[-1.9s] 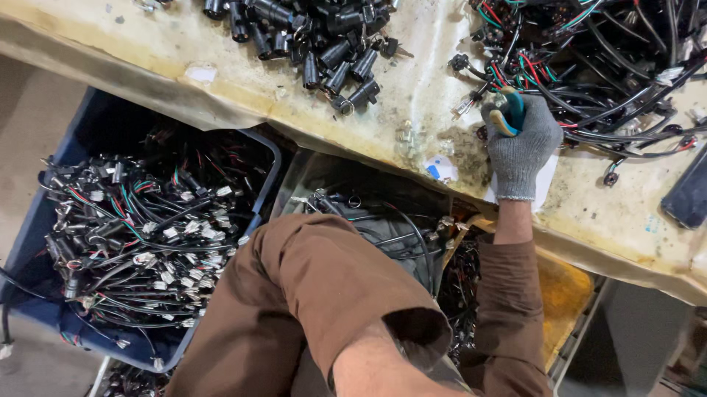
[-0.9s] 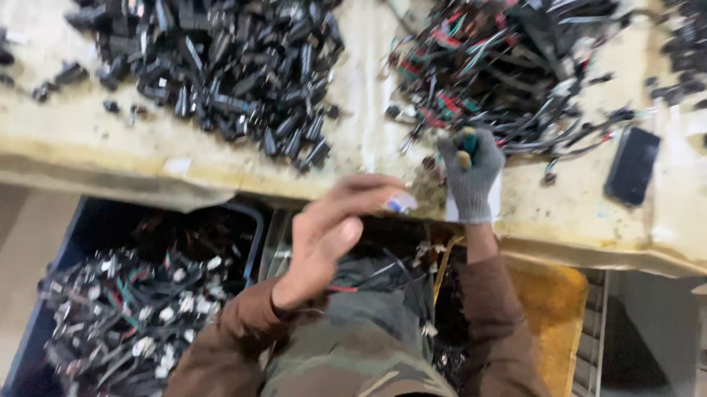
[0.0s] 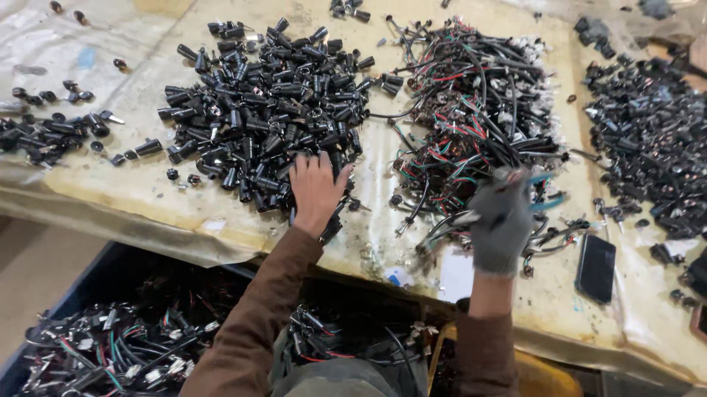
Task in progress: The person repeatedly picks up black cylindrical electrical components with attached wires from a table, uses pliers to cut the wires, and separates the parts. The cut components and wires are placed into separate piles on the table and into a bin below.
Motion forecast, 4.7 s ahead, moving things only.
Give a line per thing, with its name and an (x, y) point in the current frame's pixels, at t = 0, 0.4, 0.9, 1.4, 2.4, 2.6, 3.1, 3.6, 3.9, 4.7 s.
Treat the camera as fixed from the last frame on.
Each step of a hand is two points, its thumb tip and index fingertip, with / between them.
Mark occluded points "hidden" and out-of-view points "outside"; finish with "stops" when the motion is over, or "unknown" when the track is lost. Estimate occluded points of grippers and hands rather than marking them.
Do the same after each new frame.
teal-handled pliers: (532, 193) (433, 186) (406, 213) (402, 246) (434, 260) (455, 256) (465, 249) (384, 229) (397, 219) (584, 283)
black ignition lock cylinder: hidden (324, 144) (329, 290) (355, 266) (378, 200) (381, 198) (374, 196) (336, 213) (289, 258) (308, 286)
left hand: (351, 172)/(330, 158) (343, 154)/(327, 139) (324, 284)/(337, 278) (370, 271)/(364, 257) (397, 207)/(395, 208) (402, 208)/(399, 205) (391, 205)/(386, 197) (350, 218)/(351, 201) (295, 264)/(304, 245) (322, 285)/(324, 277)
right hand: (512, 185)/(502, 188) (410, 195)/(411, 192) (391, 220)/(394, 209) (397, 250)/(398, 233) (409, 249)/(421, 248) (436, 245)/(439, 234) (469, 225)/(463, 212) (373, 241)/(372, 232) (375, 228)/(376, 219) (512, 223)/(509, 216)

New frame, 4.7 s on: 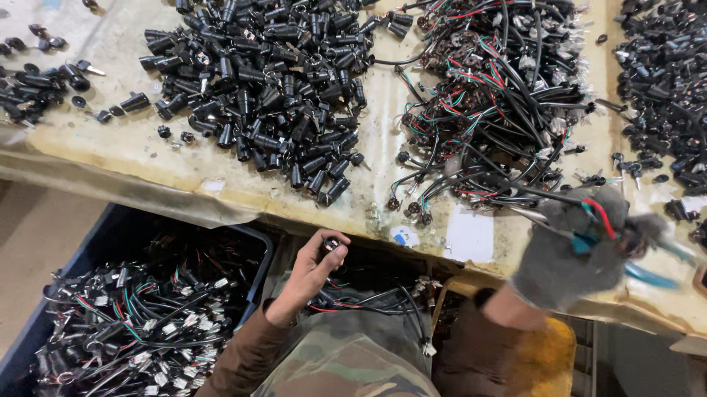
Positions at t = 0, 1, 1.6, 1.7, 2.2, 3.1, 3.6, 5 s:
teal-handled pliers: (630, 259) (398, 228) (404, 231) (411, 228) (408, 262) (470, 324) (389, 216) (393, 190)
black ignition lock cylinder: (329, 248) (359, 257) (367, 256) (367, 252) (369, 269) (387, 317) (312, 272) hidden
black cable with white connector: hidden (427, 191) (439, 182) (439, 182) (390, 218) (411, 253) (380, 303) hidden
left hand: (344, 248)/(345, 240) (372, 267)/(380, 244) (382, 275)/(388, 251) (385, 274)/(390, 251) (378, 282)/(366, 265) (409, 336)/(413, 309) (338, 310)/(352, 279) (380, 239)/(381, 224)
right hand: (557, 194)/(553, 187) (396, 237)/(395, 215) (409, 234)/(407, 212) (407, 233)/(409, 215) (383, 249)/(387, 239) (448, 328)/(435, 325) (398, 209)/(387, 194) (398, 205)/(398, 181)

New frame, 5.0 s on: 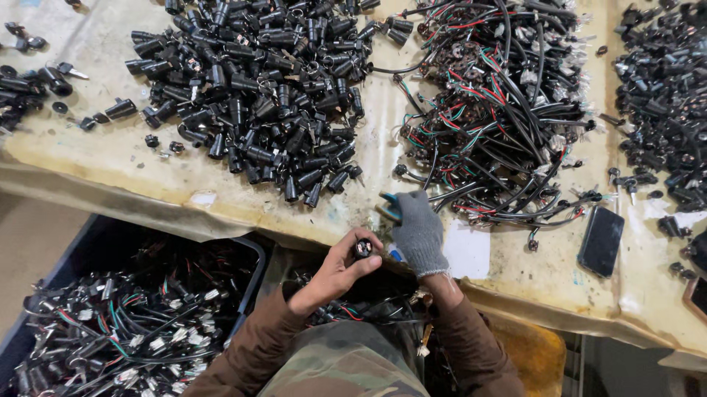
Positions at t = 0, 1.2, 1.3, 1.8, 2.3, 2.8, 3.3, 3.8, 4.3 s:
teal-handled pliers: (390, 208) (410, 283) (460, 302) (470, 308) (452, 191) (393, 210) (377, 211) (452, 216) (572, 303)
black ignition lock cylinder: (361, 249) (367, 280) (377, 295) (388, 320) hidden hidden hidden hidden hidden
black cable with white connector: (453, 193) (365, 236) (370, 240) (383, 257) (381, 310) hidden hidden hidden hidden
black ignition lock cylinder: hidden hidden hidden hidden hidden (342, 184) (355, 244) (353, 249) (376, 252)
left hand: (377, 263)/(378, 247) (383, 297)/(377, 278) (391, 306)/(394, 285) (400, 349)/(404, 330) (338, 316)/(346, 295) (352, 195)/(343, 176) (359, 251)/(369, 242) (368, 260)/(369, 251) (391, 263)/(392, 247)
right hand: (395, 224)/(395, 200) (382, 277)/(390, 265) (408, 298)/(426, 290) (436, 324)/(428, 321) (440, 184)/(447, 174) (375, 217)/(388, 212) (372, 219)/(377, 205) (423, 211)/(436, 209) (521, 259)/(525, 249)

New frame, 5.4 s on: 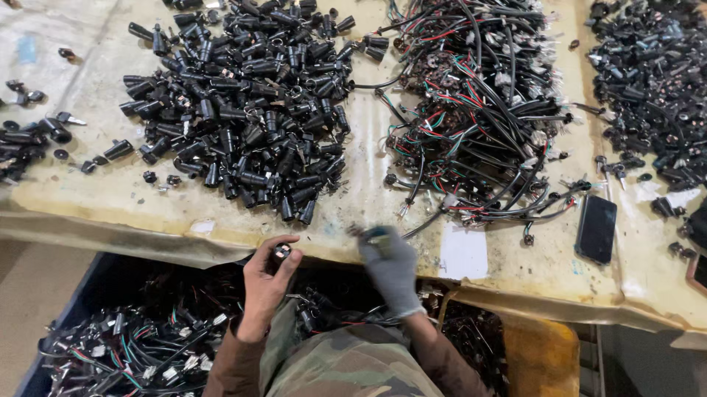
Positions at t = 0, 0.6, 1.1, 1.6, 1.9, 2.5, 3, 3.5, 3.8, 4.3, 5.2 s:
teal-handled pliers: (379, 239) (389, 228) (392, 228) (396, 283) (478, 307) (500, 324) (470, 295) (442, 204) (615, 187) (397, 228) (488, 305)
black ignition lock cylinder: (278, 255) (349, 273) (358, 270) (361, 288) (381, 317) (392, 341) (388, 321) hidden hidden hidden hidden
black cable with white connector: (421, 226) (437, 198) (431, 200) (349, 241) (379, 258) (391, 272) (376, 264) (375, 311) hidden hidden hidden
black ignition lock cylinder: hidden hidden hidden hidden hidden hidden hidden hidden (325, 141) (314, 160) (381, 287)
black cable with white connector: hidden hidden hidden hidden hidden hidden hidden hidden (530, 184) (453, 205) (415, 230)
left hand: (298, 251)/(295, 237) (346, 270)/(356, 273) (372, 280)/(377, 272) (375, 310)/(378, 292) (393, 328)/(397, 305) (403, 357)/(409, 325) (397, 339)/(395, 324) (331, 319)/(335, 303) (341, 164)/(335, 158) (341, 158)/(318, 148) (394, 305)/(393, 293)
right hand: (365, 239)/(370, 235) (393, 231)/(396, 215) (389, 237)/(392, 223) (370, 284)/(371, 271) (458, 321)/(442, 308) (515, 346)/(467, 343) (446, 287)/(435, 294) (446, 214)/(450, 207) (573, 173)/(566, 167) (403, 244)/(398, 216) (434, 292)/(437, 276)

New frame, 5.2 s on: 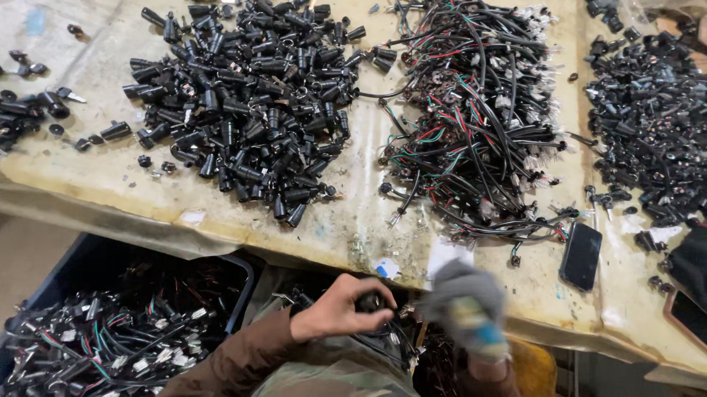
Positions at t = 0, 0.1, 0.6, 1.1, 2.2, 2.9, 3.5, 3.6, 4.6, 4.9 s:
teal-handled pliers: (473, 323) (407, 321) (475, 324) (437, 299) (375, 246) (382, 239) (386, 313) (387, 306) (440, 212) (439, 227)
black ignition lock cylinder: (370, 301) (367, 320) (370, 334) (371, 331) hidden hidden hidden hidden hidden hidden
black cable with white connector: (408, 247) (402, 250) (382, 267) (367, 256) hidden hidden hidden hidden hidden hidden
black ignition lock cylinder: hidden hidden hidden hidden (312, 214) (355, 271) (355, 321) (352, 318) hidden hidden
black cable with white connector: hidden hidden hidden hidden (407, 215) (409, 212) (360, 252) (360, 252) (358, 337) (356, 331)
left hand: (382, 319)/(381, 308) (381, 342)/(379, 324) (383, 341)/(381, 329) (383, 348)/(380, 332) (315, 224)/(306, 208) (348, 261)/(359, 265) (366, 339)/(359, 327) (365, 333)/(356, 320) (323, 364)/(341, 355) (315, 330)/(326, 309)
right hand: (422, 307)/(426, 292) (395, 329)/(388, 310) (440, 317)/(436, 318) (420, 301)/(414, 311) (381, 252)/(380, 236) (374, 245)/(380, 232) (368, 323)/(366, 307) (360, 314)/(362, 301) (418, 213)/(431, 214) (429, 220)/(436, 217)

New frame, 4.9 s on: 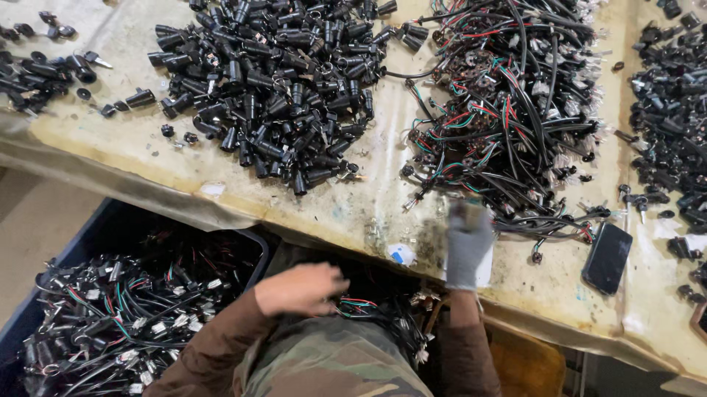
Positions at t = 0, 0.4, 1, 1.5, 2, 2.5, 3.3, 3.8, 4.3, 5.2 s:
teal-handled pliers: (466, 212) (393, 236) (396, 230) (407, 228) (420, 223) (415, 301) (479, 327) (492, 210) (654, 253) (409, 231)
black ignition lock cylinder: hidden (324, 173) (346, 198) (363, 204) (379, 250) (377, 303) (385, 329) hidden hidden hidden
black cable with white connector: hidden (457, 206) (448, 197) (457, 193) (462, 196) (378, 230) (405, 257) (391, 316) hidden hidden
black ignition lock cylinder: hidden hidden hidden (306, 185) (306, 185) (306, 185) (306, 185) (306, 185) (311, 185) (378, 246)
black cable with white connector: hidden hidden hidden hidden hidden hidden hidden hidden (536, 226) (460, 183)
left hand: (330, 305)/(341, 285) (330, 187)/(326, 170) (369, 199)/(354, 181) (372, 221)/(363, 196) (387, 270)/(392, 249) (381, 327)/(382, 307) (400, 347)/(407, 326) (343, 326)/(358, 305) (331, 192)/(308, 175) (393, 264)/(395, 248)
right hand: (455, 204)/(463, 201) (394, 247)/(401, 228) (397, 236)/(399, 214) (413, 237)/(405, 215) (411, 227)/(418, 222) (390, 318)/(385, 302) (464, 334)/(440, 331) (481, 212)/(499, 217) (634, 228)/(616, 227) (407, 235)/(418, 222)

